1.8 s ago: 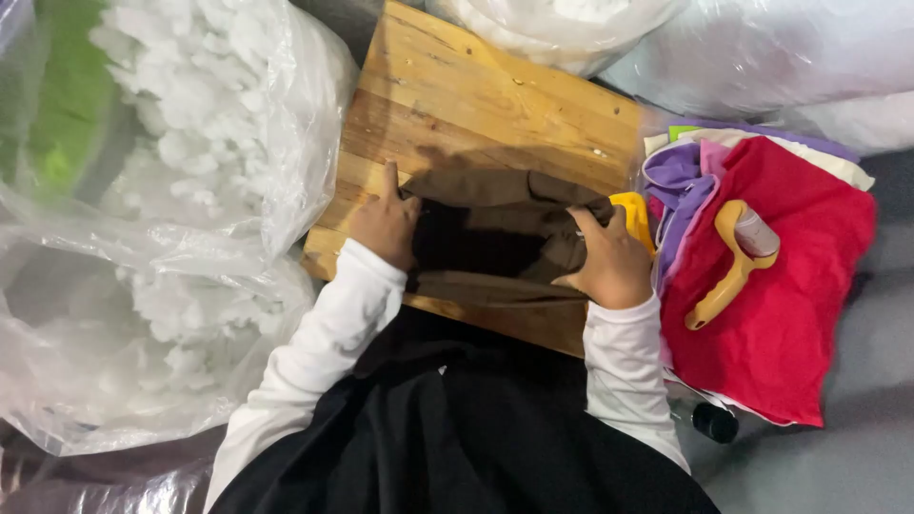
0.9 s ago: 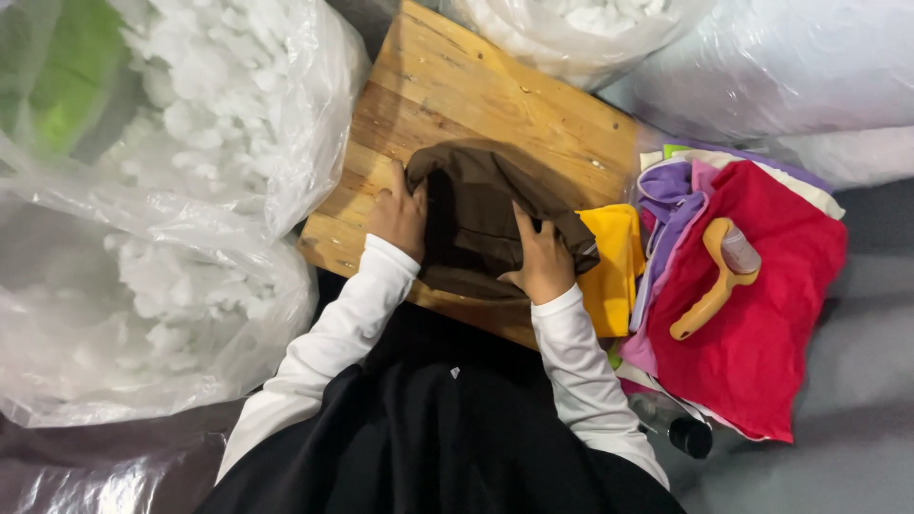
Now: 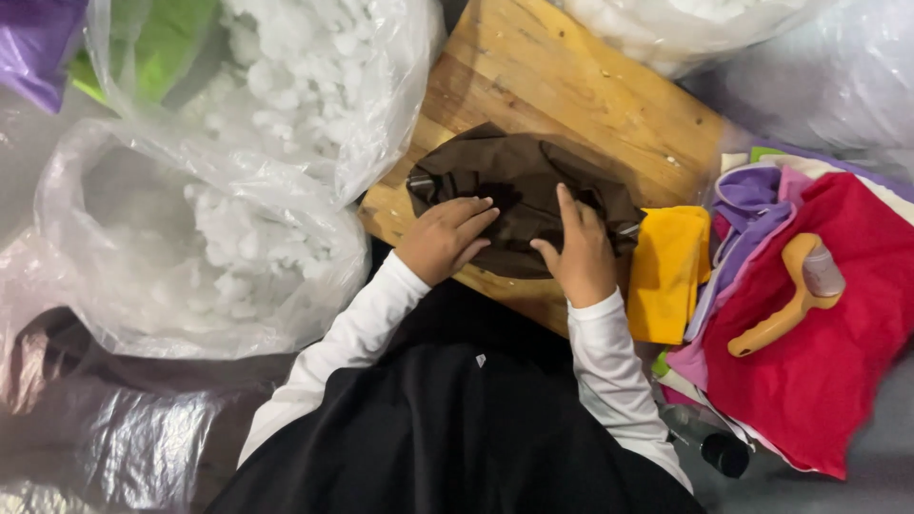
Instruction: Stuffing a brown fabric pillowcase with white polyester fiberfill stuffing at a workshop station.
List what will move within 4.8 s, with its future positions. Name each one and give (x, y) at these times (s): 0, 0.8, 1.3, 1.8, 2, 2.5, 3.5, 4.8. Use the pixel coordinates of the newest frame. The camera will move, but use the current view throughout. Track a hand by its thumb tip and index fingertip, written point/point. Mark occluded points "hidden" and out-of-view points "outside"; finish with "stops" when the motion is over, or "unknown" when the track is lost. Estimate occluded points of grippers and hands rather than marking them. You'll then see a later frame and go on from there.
brown fabric pillowcase: (517, 203) (535, 185) (535, 185) (535, 185) (535, 185) (535, 185) (565, 219) (571, 188)
handful of white fiberfill: hidden (302, 234) (299, 252) (355, 229) (517, 194) (552, 185) (570, 231) (562, 190)
left hand: (490, 240)/(497, 208) (360, 351)/(355, 334) (277, 285)/(224, 226) (203, 213)/(153, 188) (311, 259)/(284, 221) (539, 218)/(549, 177) (543, 220)/(547, 204) (499, 164)/(506, 133)
right hand: (536, 245)/(562, 187) (321, 258)/(293, 248) (304, 271)/(302, 262) (364, 231)/(380, 230) (518, 206)/(535, 210) (557, 235)/(552, 207) (605, 246)/(590, 241) (544, 245)/(532, 219)

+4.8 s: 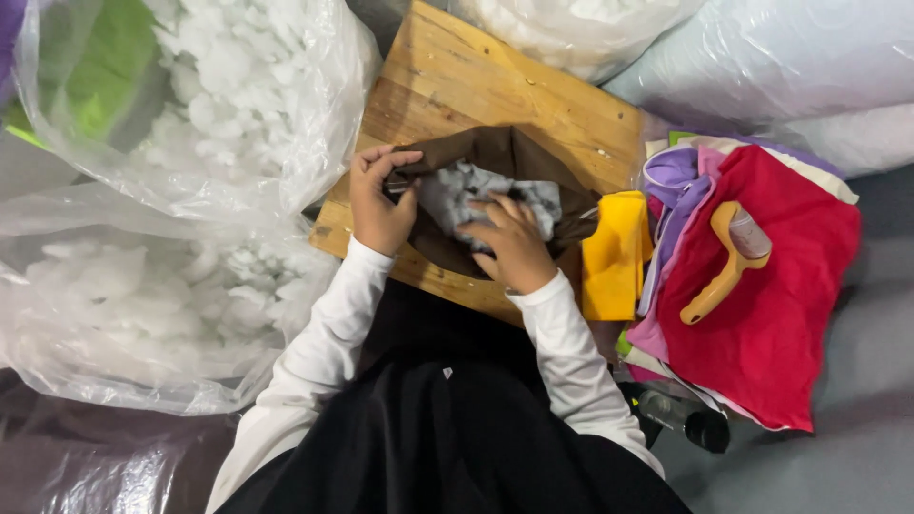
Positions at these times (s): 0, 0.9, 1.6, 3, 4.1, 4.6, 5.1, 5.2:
handful of white fiberfill: (486, 203) (490, 194) (474, 197) (444, 215) (444, 215) hidden hidden hidden
handful of white fiberfill: hidden hidden hidden (171, 308) (558, 240) (525, 215) (508, 221) (516, 213)
left hand: (419, 185)/(420, 156) (425, 172)/(432, 172) (462, 221)/(466, 184) (167, 332)/(76, 307) (532, 244)/(530, 192) (487, 196)/(474, 166) stops
right hand: (477, 257)/(462, 233) (531, 231)/(537, 198) (509, 210)/(506, 187) (223, 305)/(212, 300) (527, 237)/(523, 229) (526, 234)/(551, 181) (517, 252)/(537, 192) (492, 250)/(506, 199)

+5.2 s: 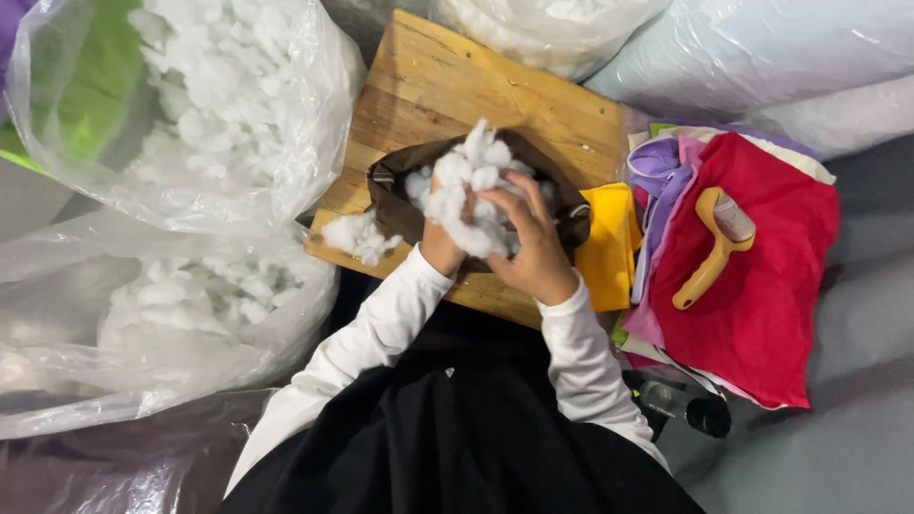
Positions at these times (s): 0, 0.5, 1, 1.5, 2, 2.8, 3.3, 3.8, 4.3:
brown fabric pillowcase: (478, 200) (478, 200) (478, 200) (478, 200) (478, 200) (478, 200) (483, 203) (490, 201) (507, 212)
handful of white fiberfill: (474, 190) (486, 207) (478, 201) (463, 206) (503, 197) (503, 197) hidden hidden hidden
small tuft of white fiberfill: (360, 237) (360, 237) (360, 237) (367, 249) (503, 222) hidden hidden hidden hidden
left hand: (466, 190)/(447, 156) (477, 233)/(482, 185) (453, 200)/(455, 176) (373, 271)/(369, 224) (483, 229)/(506, 201) (417, 179)/(381, 148) (414, 179)/(405, 183) (372, 170)/(378, 149) (411, 194)/(430, 196)
right hand: (471, 240)/(481, 190) (507, 233)/(504, 198) (474, 232)/(473, 214) (496, 236)/(493, 208) (494, 236)/(497, 200) (573, 210)/(574, 202) (588, 203)/(586, 184) (627, 209)/(600, 203) (625, 239)/(604, 205)

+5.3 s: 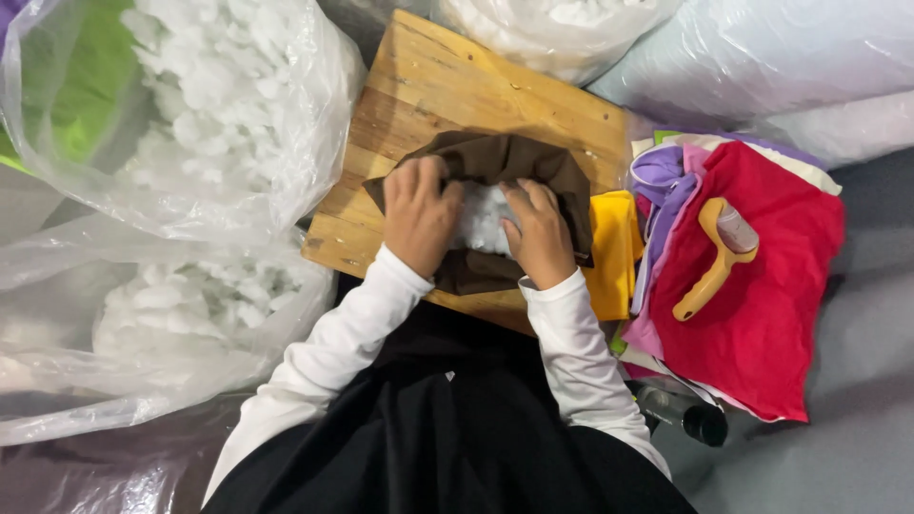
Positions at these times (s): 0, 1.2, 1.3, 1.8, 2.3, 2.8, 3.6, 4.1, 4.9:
brown fabric pillowcase: (486, 210) (491, 190) stops
handful of white fiberfill: hidden hidden hidden (194, 291) (201, 302) (226, 296) (415, 210) (508, 214) (511, 197)
left hand: (461, 197)/(451, 197) (415, 253)/(401, 230) (334, 267)/(316, 252) (174, 378)/(135, 365) (225, 354)/(161, 301) (236, 313)/(210, 281) (272, 311)/(231, 254) (493, 209)/(493, 186) (493, 183)/(498, 155)
right hand: (503, 223)/(501, 187) (474, 218)/(470, 212) (406, 253)/(398, 245) (196, 368)/(138, 346) (237, 335)/(221, 322) (232, 322)/(194, 272) (416, 225)/(429, 219) (499, 236)/(504, 230) (519, 219)/(520, 176)

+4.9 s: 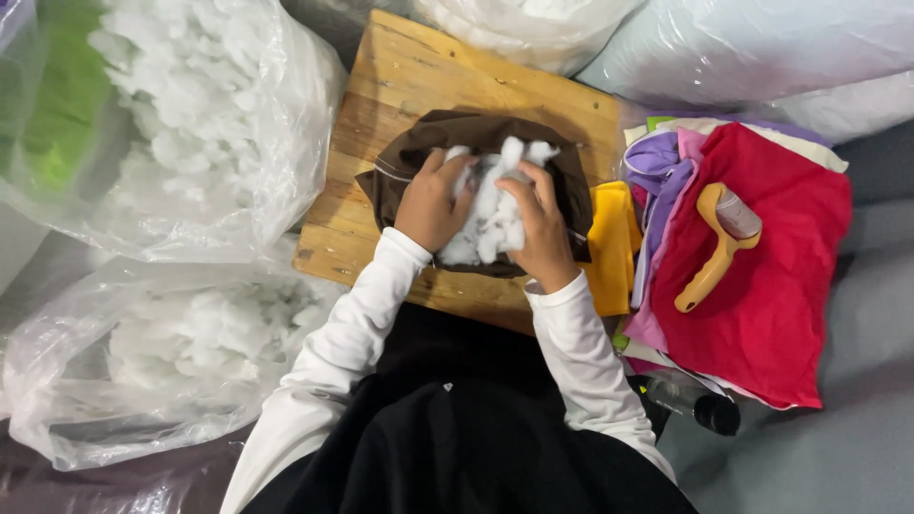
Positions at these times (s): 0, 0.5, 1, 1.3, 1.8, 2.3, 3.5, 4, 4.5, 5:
brown fabric pillowcase: (478, 191) (478, 191) (478, 191) (472, 203) (496, 204) (488, 194) (476, 210) stops
handful of white fiberfill: (488, 203) (504, 187) (490, 206) (490, 206) hidden hidden hidden hidden hidden hidden
handful of white fiberfill: hidden hidden hidden hidden hidden hidden (146, 356) (168, 352) (214, 335) (453, 235)
left hand: (470, 189)/(473, 161) (514, 166)/(514, 145) (441, 184)/(444, 158) (420, 205)/(405, 190) (383, 179)/(360, 138) (463, 202)/(466, 200) (257, 357)/(248, 361) (163, 391)/(152, 391) (285, 374)/(181, 284) (476, 230)/(466, 213)
right hand: (500, 224)/(495, 182) (513, 191)/(507, 159) (591, 210)/(595, 205) (546, 225)/(549, 220) (616, 204)/(639, 198) (503, 225)/(496, 206) (221, 334)/(204, 330) (201, 358)/(163, 353) (241, 329)/(226, 334) (473, 238)/(479, 243)

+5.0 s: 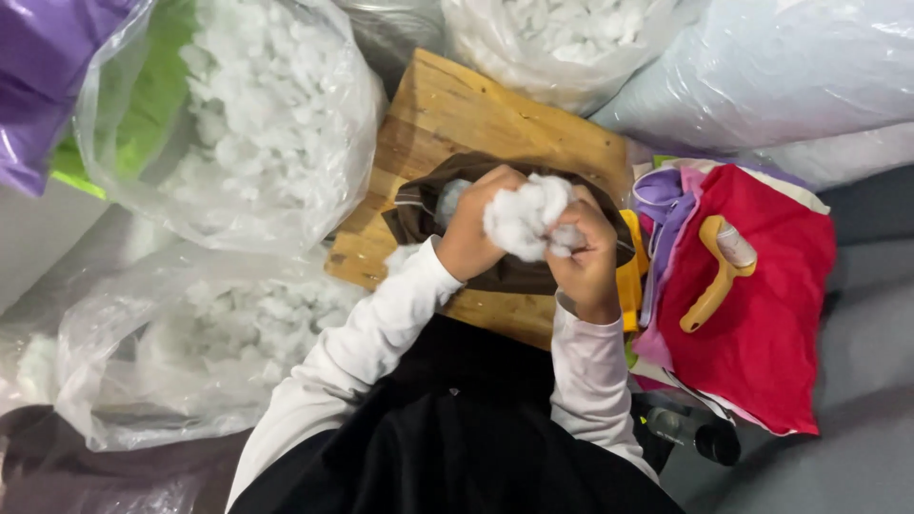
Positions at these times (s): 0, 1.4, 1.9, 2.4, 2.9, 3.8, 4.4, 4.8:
handful of white fiberfill: (528, 217) (522, 218) (517, 202) (404, 176) (512, 205) (503, 199) (500, 203) (500, 218)
left hand: (544, 218)/(534, 203) (521, 231)/(510, 165) (510, 199)/(490, 164) (421, 220)/(395, 197) (517, 216)/(518, 199) (493, 187)/(487, 180) (466, 192)/(475, 172) (476, 222)/(481, 205)
right hand: (538, 227)/(544, 231) (574, 273)/(576, 257) (555, 242)/(601, 207) (555, 202)/(543, 196) (532, 220)/(533, 197) (544, 244)/(542, 201) (598, 239)/(582, 221) (532, 244)/(546, 200)

